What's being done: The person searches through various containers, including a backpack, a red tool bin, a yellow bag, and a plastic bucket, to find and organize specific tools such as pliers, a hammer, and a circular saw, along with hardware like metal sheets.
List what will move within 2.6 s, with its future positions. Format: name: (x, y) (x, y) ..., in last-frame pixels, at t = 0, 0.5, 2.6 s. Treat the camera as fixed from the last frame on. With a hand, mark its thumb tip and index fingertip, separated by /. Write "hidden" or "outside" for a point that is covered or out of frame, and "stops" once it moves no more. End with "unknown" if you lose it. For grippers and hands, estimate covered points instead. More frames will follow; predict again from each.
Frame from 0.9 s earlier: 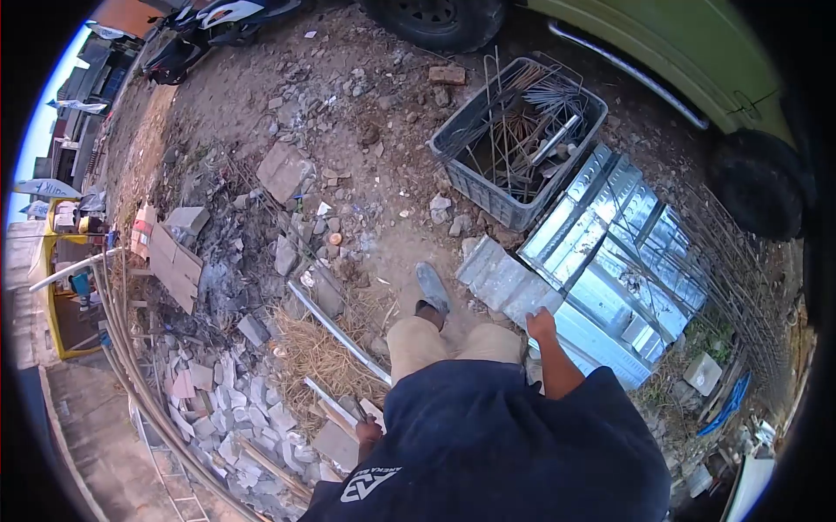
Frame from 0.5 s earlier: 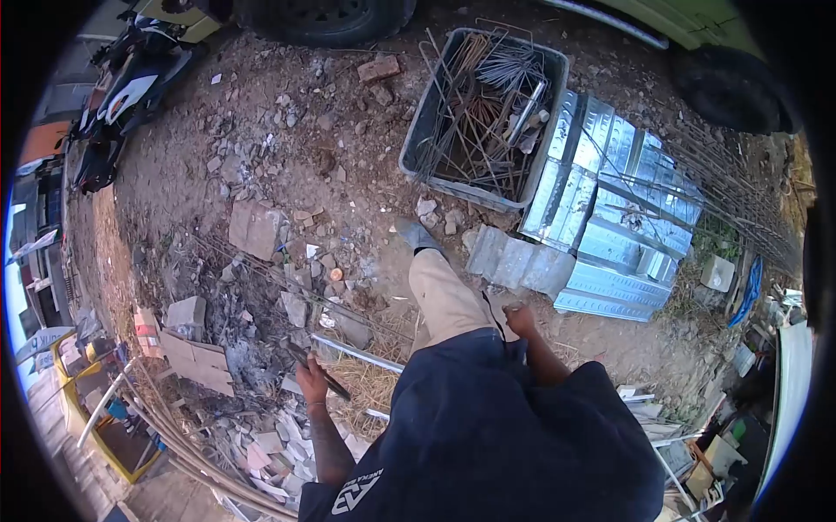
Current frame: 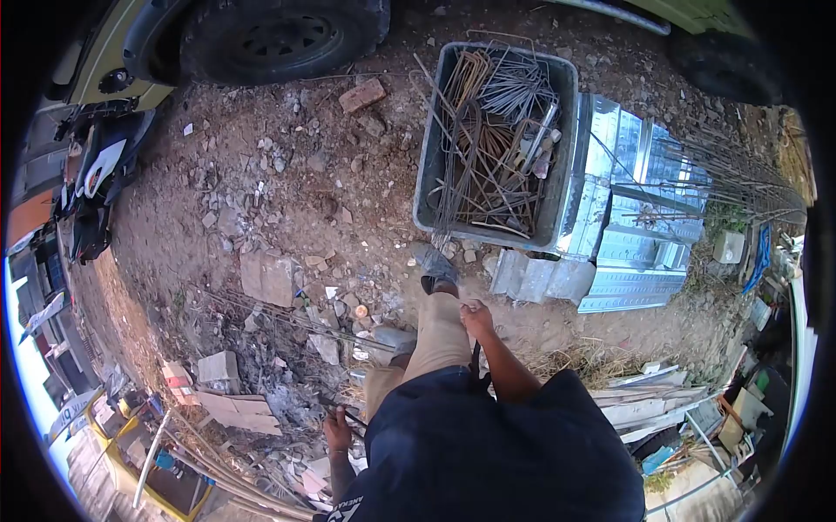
dark metal pliers: (345, 415) (293, 397) (117, 324)
left hand: (340, 406)/(347, 409) (293, 379)/(302, 391) (113, 321)/(116, 321)
right hand: (461, 306)/(464, 305) (508, 297)/(510, 298) (130, 231)/(134, 228)

